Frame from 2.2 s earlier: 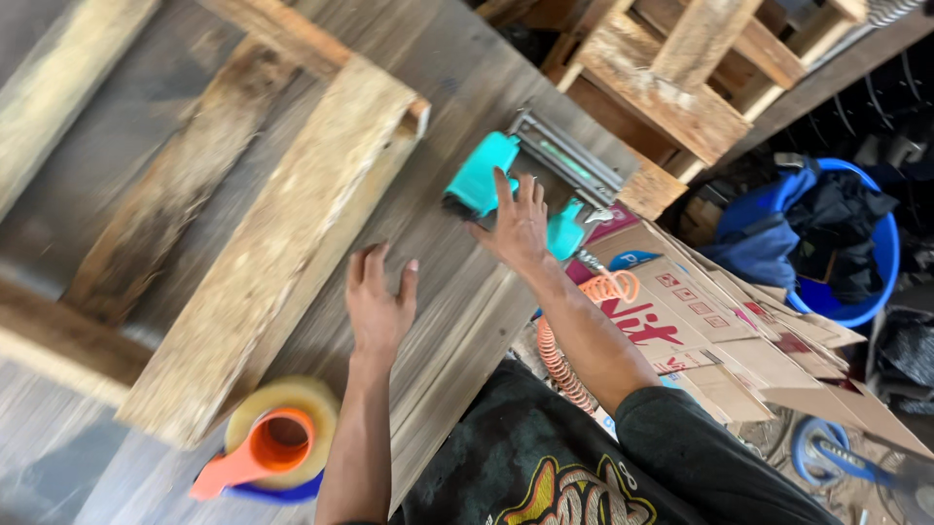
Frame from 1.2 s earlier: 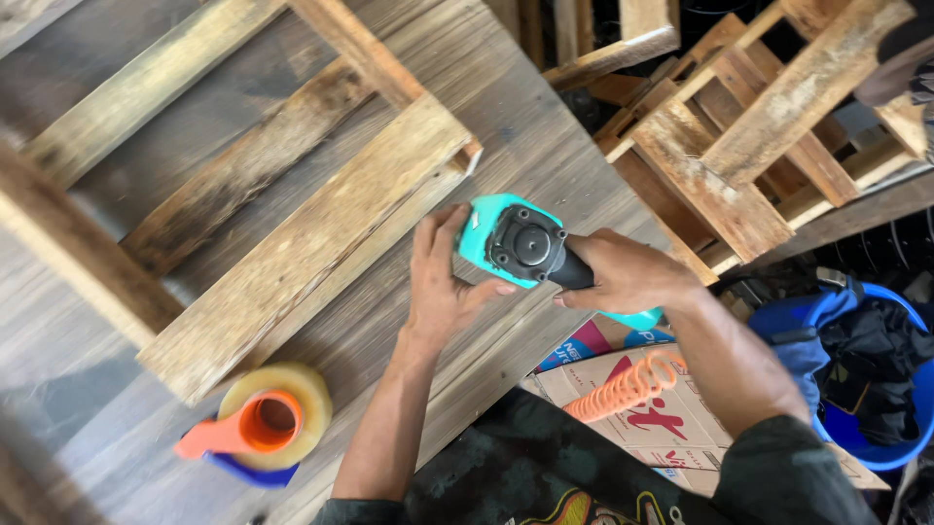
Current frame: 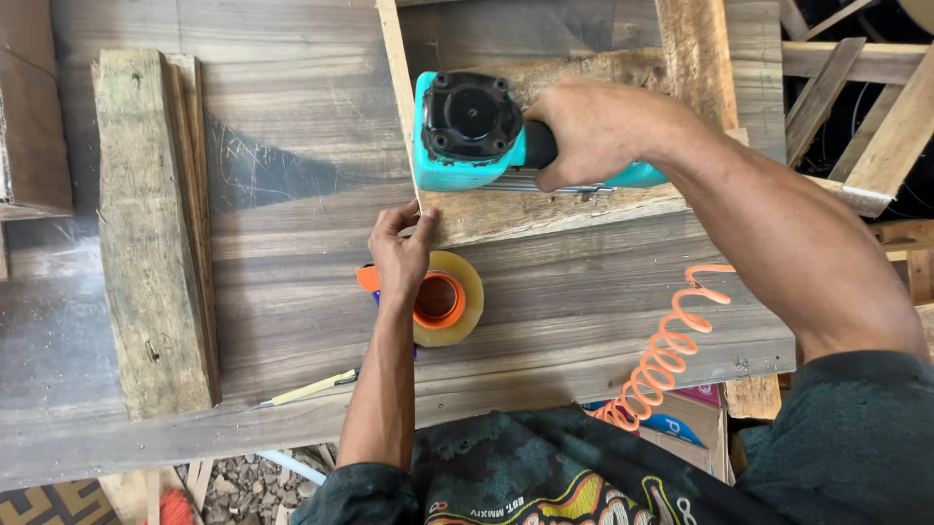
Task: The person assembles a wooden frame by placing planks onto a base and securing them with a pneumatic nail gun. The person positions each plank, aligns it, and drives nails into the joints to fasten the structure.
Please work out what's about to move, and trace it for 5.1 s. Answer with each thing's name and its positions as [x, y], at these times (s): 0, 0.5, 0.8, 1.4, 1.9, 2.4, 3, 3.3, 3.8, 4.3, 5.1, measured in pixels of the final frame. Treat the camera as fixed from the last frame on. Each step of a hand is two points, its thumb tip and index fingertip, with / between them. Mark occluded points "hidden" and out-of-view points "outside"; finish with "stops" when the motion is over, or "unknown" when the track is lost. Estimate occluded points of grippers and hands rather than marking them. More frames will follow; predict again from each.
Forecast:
teal pneumatic nail gun: [514, 141] [530, 147] [532, 144] [535, 135] [497, 114] [478, 108] [480, 115] [505, 119] [499, 168] [483, 184] [489, 147]
left hand: [432, 211]/[423, 207] [432, 213]/[422, 209] [432, 214]/[407, 198] [414, 194]/[407, 178] [416, 190]/[351, 163] [418, 191]/[346, 169] [417, 191]/[338, 169] [411, 194]/[345, 171] [382, 214]/[373, 187] [444, 287]/[373, 142] [450, 214]/[401, 100]
right hand: [550, 186]/[558, 165] [555, 194]/[565, 169] [553, 195]/[569, 165] [549, 189]/[577, 160] [520, 167]/[535, 142] [516, 157]/[523, 142] [529, 157]/[533, 142] [547, 167]/[545, 149] [538, 214]/[542, 189] [528, 223]/[529, 204] [531, 208]/[530, 177]

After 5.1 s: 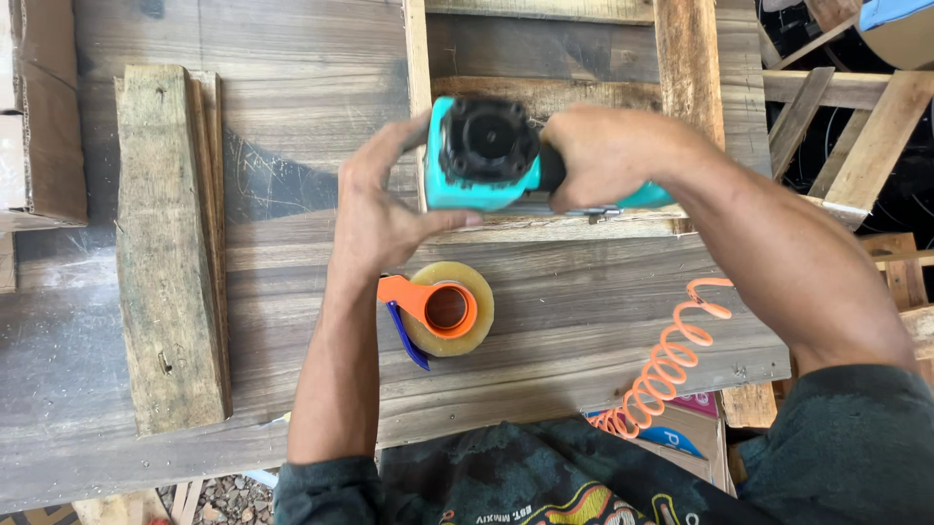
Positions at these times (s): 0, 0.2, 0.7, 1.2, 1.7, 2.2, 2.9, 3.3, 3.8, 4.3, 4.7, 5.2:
teal pneumatic nail gun: [525, 160] [529, 135] [515, 132] [508, 135] [503, 138] [525, 156] [512, 180] [509, 193] [723, 183] [841, 234] [776, 253] [742, 260]
wide pale wooden plank: [581, 219] [581, 219] [581, 219] [581, 219] [581, 219] [581, 219] [581, 219] [581, 219] [581, 219] [572, 197] [587, 199] [559, 204]
slatted wooden frame: [562, 90] [562, 90] [562, 90] [562, 90] [562, 90] [562, 90] [562, 90] [562, 90] [562, 90] [562, 90] [569, 108] [551, 112]
left hand: [484, 223]/[444, 117] [488, 190]/[442, 79] [479, 184]/[435, 75] [442, 255]/[413, 155] [436, 250]/[416, 195] [437, 250]/[423, 177] [437, 247]/[424, 176] [435, 247]/[423, 178] [510, 249]/[502, 168] [670, 234]/[690, 174] [660, 233]/[676, 182] [615, 271]/[630, 215]
right hand: [558, 219]/[552, 190] [560, 184]/[568, 169] [549, 180]/[534, 158] [544, 173]/[554, 158] [546, 175]/[548, 160] [559, 212]/[553, 179] [540, 222]/[547, 198] [543, 232]/[549, 211] [718, 225]/[728, 203] [814, 262]/[832, 252] [746, 266]/[768, 250] [695, 274]/[719, 247]

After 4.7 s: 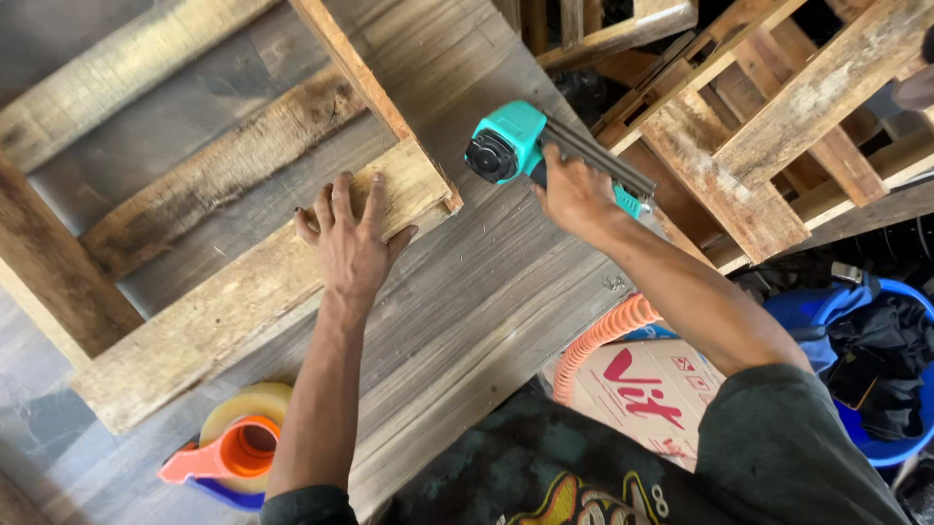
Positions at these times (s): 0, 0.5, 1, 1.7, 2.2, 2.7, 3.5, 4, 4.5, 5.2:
teal pneumatic nail gun: [552, 160] [531, 183] stops
wide pale wooden plank: [266, 284] [217, 330] [208, 337] [205, 350] [206, 348] [209, 346] [207, 348] [207, 335] stops
slatted wooden frame: [222, 175] [200, 199] [193, 203] stops
left hand: [408, 231]/[378, 176] [377, 308]/[345, 250] [428, 296]/[370, 225] [424, 299]/[381, 238] [427, 305]/[377, 232] [433, 306]/[377, 237] [406, 302]/[378, 237] [398, 286]/[377, 221] [420, 288]/[375, 220] [424, 286]/[375, 222]
right hand: [536, 189]/[552, 154] [501, 222]/[512, 176] [422, 280]/[397, 220] [431, 296]/[395, 210] [434, 305]/[415, 234] [442, 345]/[406, 260] [427, 343]/[408, 250] [422, 317]/[406, 238] [419, 306]/[399, 228] [494, 238]/[513, 171]

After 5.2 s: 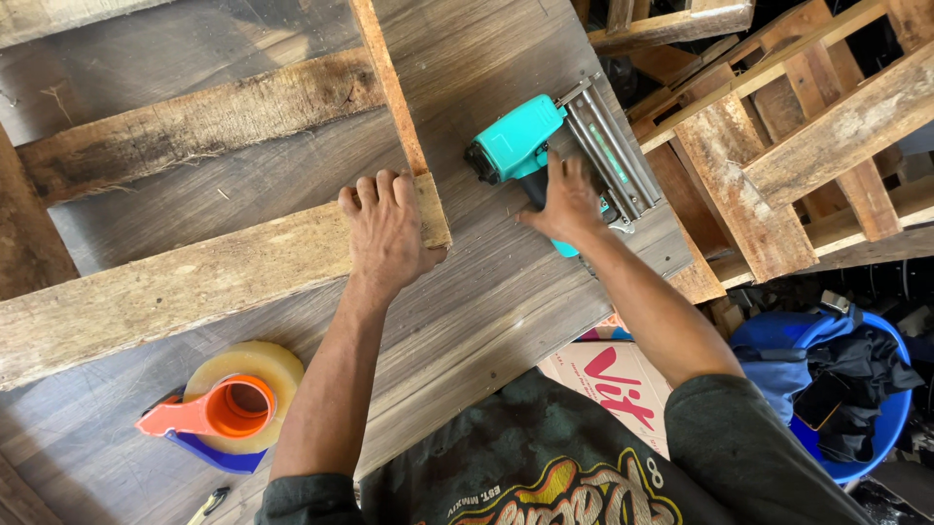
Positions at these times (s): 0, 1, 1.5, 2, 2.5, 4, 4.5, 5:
teal pneumatic nail gun: [560, 166] [601, 166] [525, 136] [516, 136] [513, 143] [533, 242] [558, 148] [525, 151]
wide pale wooden plank: [216, 280] [205, 282] [193, 285] [199, 282] [203, 278] [195, 290] stops
left hand: [444, 259]/[403, 183] [439, 259]/[397, 163] [430, 253]/[395, 148] [435, 252]/[401, 153] [438, 255]/[405, 153] [402, 206]/[370, 149] stops
right hand: [519, 218]/[550, 150] [617, 221]/[609, 199] [547, 190]/[570, 153] [552, 183]/[563, 150] [551, 187]/[560, 159] [569, 262]/[569, 241] [601, 195]/[610, 166] [556, 191]/[561, 158]

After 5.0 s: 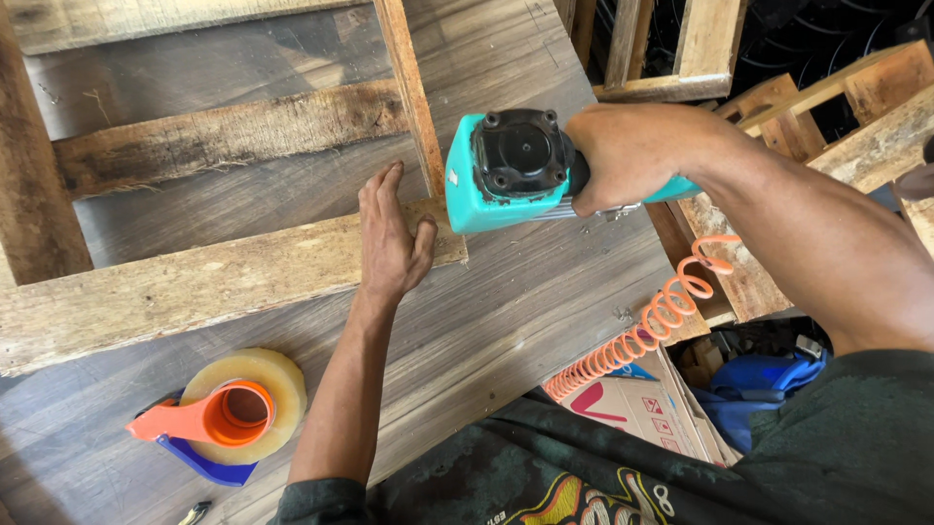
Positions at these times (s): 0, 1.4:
teal pneumatic nail gun: [552, 175] [553, 195]
right hand: [577, 212]/[580, 185] [585, 237]/[592, 211]

